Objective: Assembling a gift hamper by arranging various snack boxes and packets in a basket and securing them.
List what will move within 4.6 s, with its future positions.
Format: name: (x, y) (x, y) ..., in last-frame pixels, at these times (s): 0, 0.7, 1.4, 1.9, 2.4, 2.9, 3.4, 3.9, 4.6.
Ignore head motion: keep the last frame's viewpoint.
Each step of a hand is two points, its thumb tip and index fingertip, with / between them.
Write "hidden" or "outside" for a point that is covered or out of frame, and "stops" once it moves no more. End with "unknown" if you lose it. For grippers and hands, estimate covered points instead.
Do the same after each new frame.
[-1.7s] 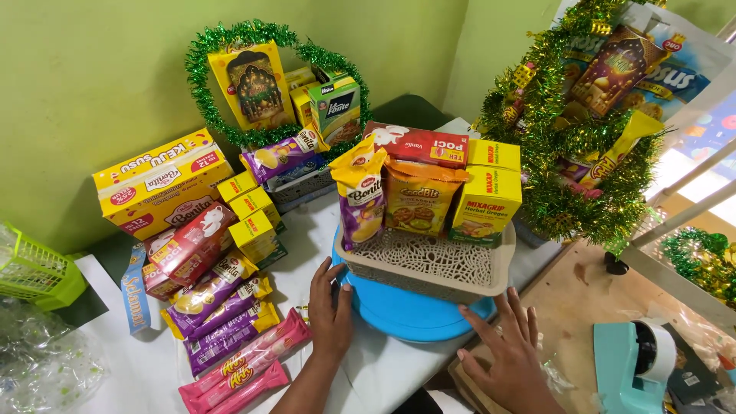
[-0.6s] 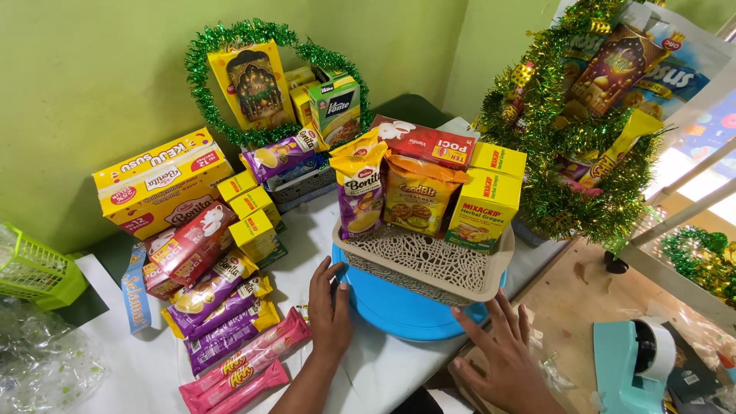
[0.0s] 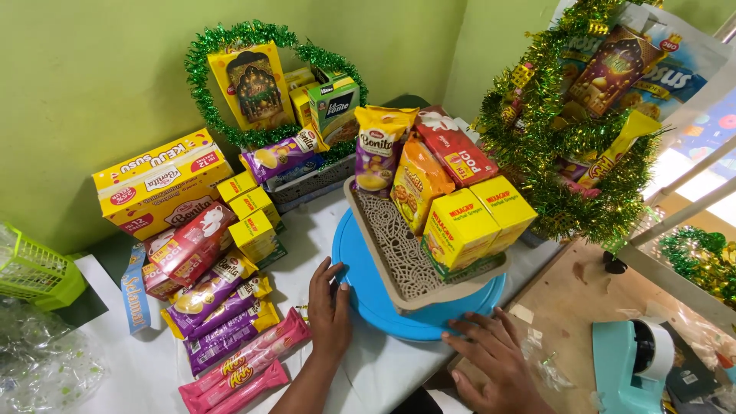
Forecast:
pair of long pink wafer packets: (244, 362) (244, 362) (244, 362) (245, 364) (247, 347) (421, 281) (461, 243) (438, 253) (453, 247)
left hand: (342, 285)/(341, 266) (281, 292)/(283, 274) (170, 404)/(149, 378) (199, 401)/(170, 370) (175, 370)/(158, 343) (364, 284)/(354, 274) (338, 260)/(332, 244) (361, 259)/(345, 248) (360, 248)/(343, 241)
right hand: (454, 369)/(444, 337) (480, 343)/(472, 334) (359, 373)/(350, 365) (288, 338)/(291, 301) (319, 322)/(313, 300) (502, 278)/(501, 265) (529, 242)/(531, 244) (502, 244)/(506, 249) (522, 241)/(525, 251)

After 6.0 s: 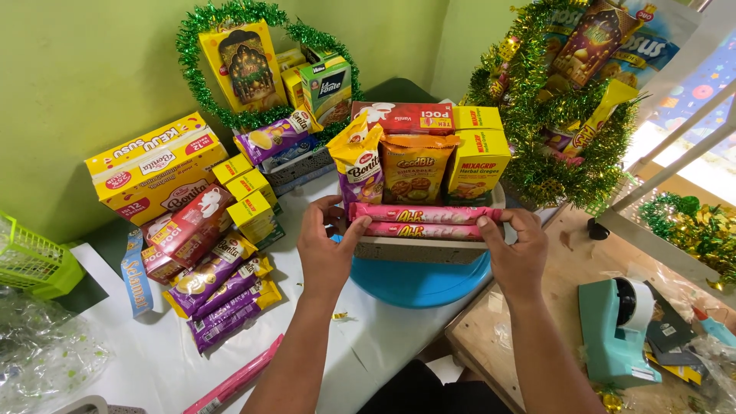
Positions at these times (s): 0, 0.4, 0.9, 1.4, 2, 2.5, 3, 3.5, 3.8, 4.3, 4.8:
blue round turntable: (414, 265) (414, 265) (414, 265) (414, 265) (414, 265) (414, 265) (415, 247) stops
beige basket filled with snacks: (423, 216) (423, 216) (423, 216) (423, 216) (423, 216) (423, 216) (421, 203) (426, 209) (424, 203) (420, 207) (416, 198)
left hand: (365, 216)/(336, 198) (362, 216)/(336, 197) (362, 216)/(334, 197) (367, 220)/(336, 197) (358, 224)/(324, 199) (372, 306)/(365, 280) (364, 295)/(358, 269) (371, 297)/(364, 270) (369, 297)/(363, 268) (369, 299)/(361, 262) (356, 303)/(348, 254)
right hand: (481, 218)/(492, 225) (486, 222)/(496, 221) (487, 225)/(494, 226) (480, 229)/(492, 231) (503, 229)/(510, 206) (473, 310)/(484, 266) (444, 355)/(433, 334) (492, 304)/(510, 270) (481, 301)/(508, 262) (453, 329)/(451, 296) (466, 319)/(492, 272)

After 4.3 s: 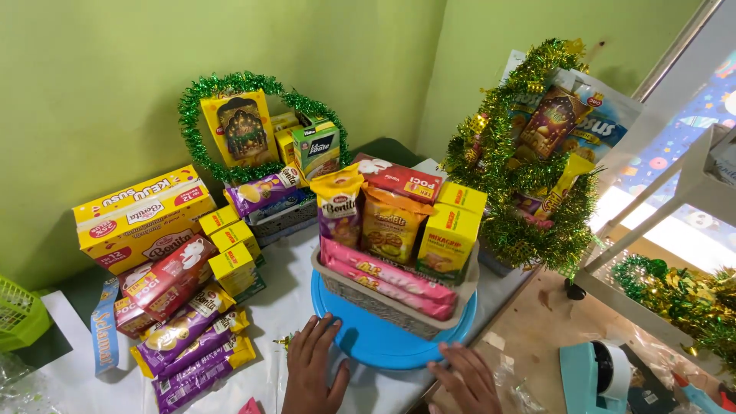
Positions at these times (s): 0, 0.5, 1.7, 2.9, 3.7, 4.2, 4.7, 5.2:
left hand: (346, 363)/(339, 323) (332, 367)/(326, 315) (337, 372)/(346, 325) (335, 367)/(338, 323) (330, 366)/(328, 318) (328, 366)/(323, 316) (334, 373)/(351, 349) (334, 367)/(333, 322)
right hand: (429, 401)/(429, 363) (446, 387)/(471, 337) (428, 409)/(431, 356) (422, 400)/(429, 350) (446, 378)/(468, 330) (433, 390)/(444, 338) (439, 391)/(450, 336) (441, 387)/(454, 335)

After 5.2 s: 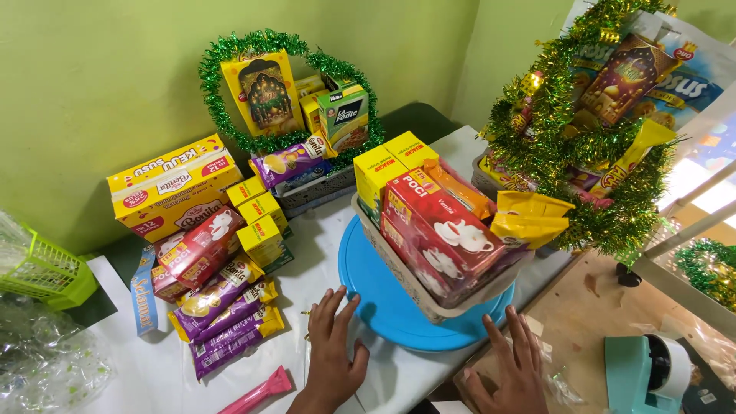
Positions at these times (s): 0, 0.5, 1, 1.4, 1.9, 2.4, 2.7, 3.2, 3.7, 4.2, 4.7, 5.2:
blue round turntable: (423, 287) (425, 293) (427, 286) (426, 287) (425, 292) (426, 296) (425, 291) (426, 286) (426, 288) (426, 285) (424, 291) (419, 305)
beige basket filled with snacks: (439, 251) (439, 243) (427, 242) (437, 241) (431, 248) (431, 249) (434, 247) (439, 239) (433, 238) (433, 238) (438, 249) (425, 268)
left hand: (360, 344)/(358, 299) (358, 349)/(373, 327) (356, 342)/(353, 294) (346, 340)/(360, 318) (348, 342)/(354, 305) (353, 341)/(362, 305) (353, 340)/(362, 306) (353, 340)/(362, 306) (353, 338)/(362, 305) (353, 340)/(361, 304) (356, 340)/(366, 307) (351, 338)/(358, 308)
right hand: (470, 370)/(487, 319) (471, 371)/(485, 319) (471, 370)/(486, 318) (472, 371)/(488, 318) (472, 369)/(489, 318) (469, 373)/(477, 324) (472, 371)/(483, 329) outside/(435, 370) (443, 408)/(433, 364) (481, 357)/(495, 313) (482, 360)/(494, 316) (482, 365)/(491, 326)

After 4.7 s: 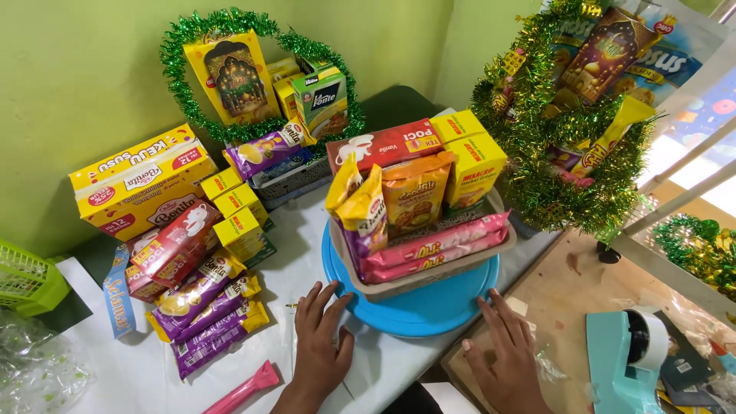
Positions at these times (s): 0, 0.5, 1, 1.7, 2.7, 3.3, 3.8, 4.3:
blue round turntable: (409, 278) (404, 292) stops
beige basket filled with snacks: (420, 236) (407, 256) (407, 256) (407, 256) (407, 256) (407, 256) (407, 256) (419, 236)
purple and yellow Bonita packet: (220, 339) (220, 339) (224, 338) (251, 339) (452, 324) (479, 333) (470, 378) (470, 210)
left hand: (342, 330)/(351, 297) (336, 330)/(343, 299) (200, 340)/(206, 315) (257, 359)/(237, 339) (488, 255)/(517, 230) (533, 312)/(529, 293) (516, 346)/(520, 253) (411, 381)/(411, 343)
right hand: (469, 342)/(480, 299) (468, 348)/(477, 309) (477, 344)/(485, 315) (471, 348)/(477, 324) (439, 344)/(440, 316) (459, 360)/(455, 305) (534, 255)/(543, 241) (556, 133)/(565, 130)

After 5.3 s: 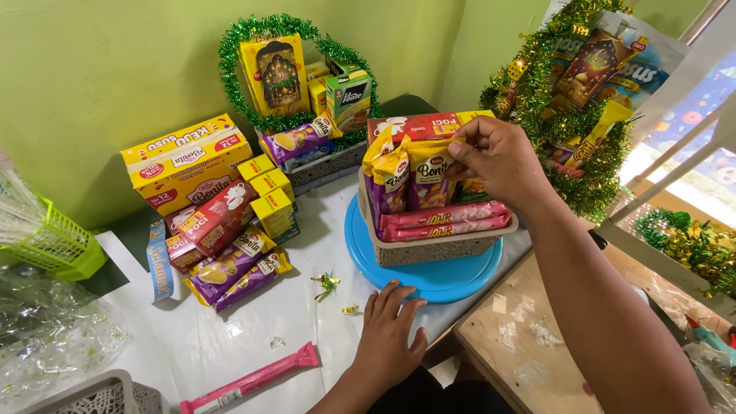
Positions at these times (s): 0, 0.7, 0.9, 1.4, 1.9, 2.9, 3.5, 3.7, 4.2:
purple and yellow Bonita packet: (430, 175) (422, 159) stops
left hand: (421, 329)/(424, 304) (397, 313)/(394, 284) (366, 286)/(349, 241) (356, 280)/(348, 241) (365, 284)/(356, 239) stops
right hand: (451, 147)/(452, 146) (546, 166)/(551, 158) (576, 211)/(574, 206) (532, 257)/(526, 247) (502, 262)/(509, 242) (512, 271)/(514, 246) (504, 270)/(510, 242) (493, 269)/(501, 244) (498, 272)/(493, 271)

